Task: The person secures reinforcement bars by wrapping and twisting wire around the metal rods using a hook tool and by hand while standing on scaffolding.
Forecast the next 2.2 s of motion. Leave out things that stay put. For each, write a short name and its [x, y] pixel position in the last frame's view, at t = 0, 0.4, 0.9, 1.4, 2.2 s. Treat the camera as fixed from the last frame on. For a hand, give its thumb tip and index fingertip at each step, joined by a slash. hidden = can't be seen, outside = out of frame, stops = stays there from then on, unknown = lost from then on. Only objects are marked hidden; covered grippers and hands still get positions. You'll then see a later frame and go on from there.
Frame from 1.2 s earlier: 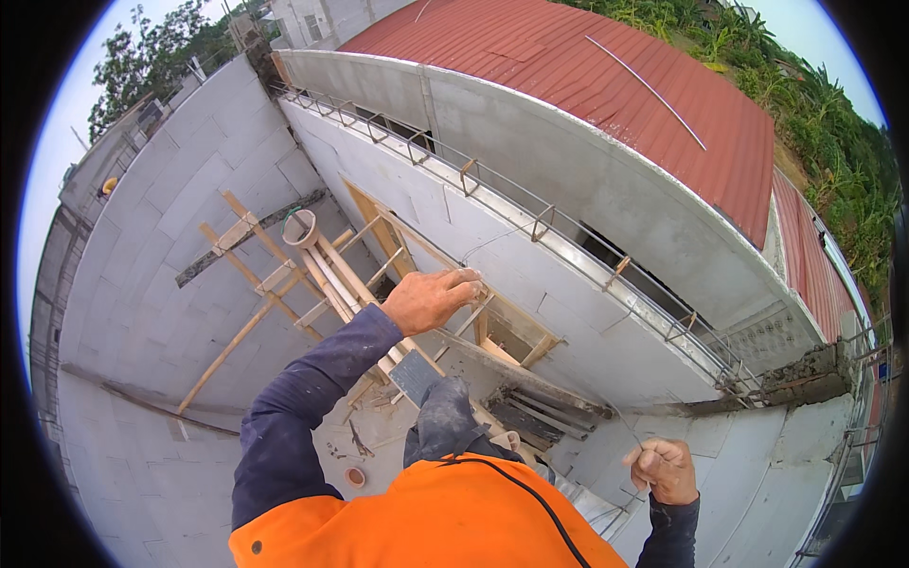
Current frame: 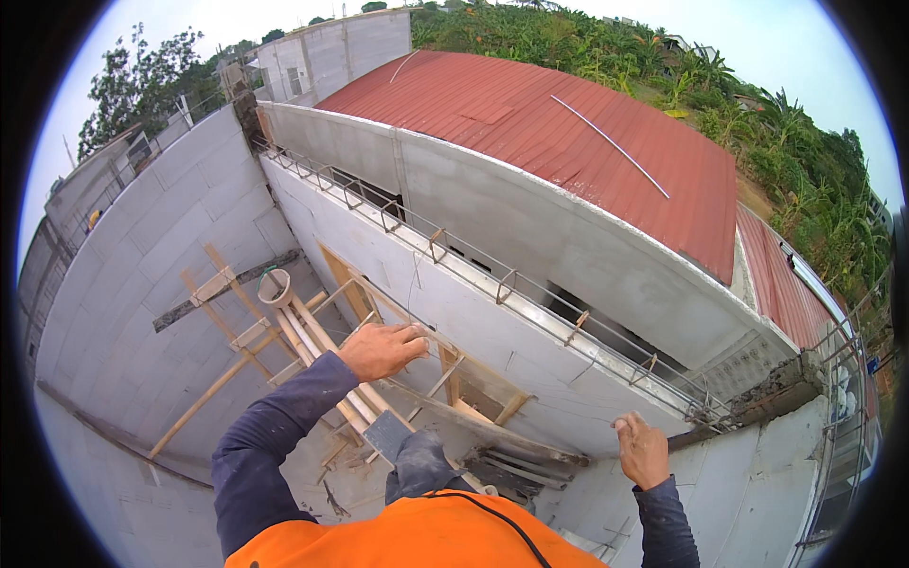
thin metal tie wire: [525, 393] [537, 334] hidden hidden hidden
left hand: [416, 357]/[419, 345] [493, 255]/[506, 251] [723, 98]/[733, 87] [778, 78]/[782, 74] [779, 113]/[778, 94]
right hand: [613, 427]/[613, 434] [623, 383]/[629, 364] [663, 47]/[675, 52] [628, 67]/[655, 45] [569, 113]/[595, 85]

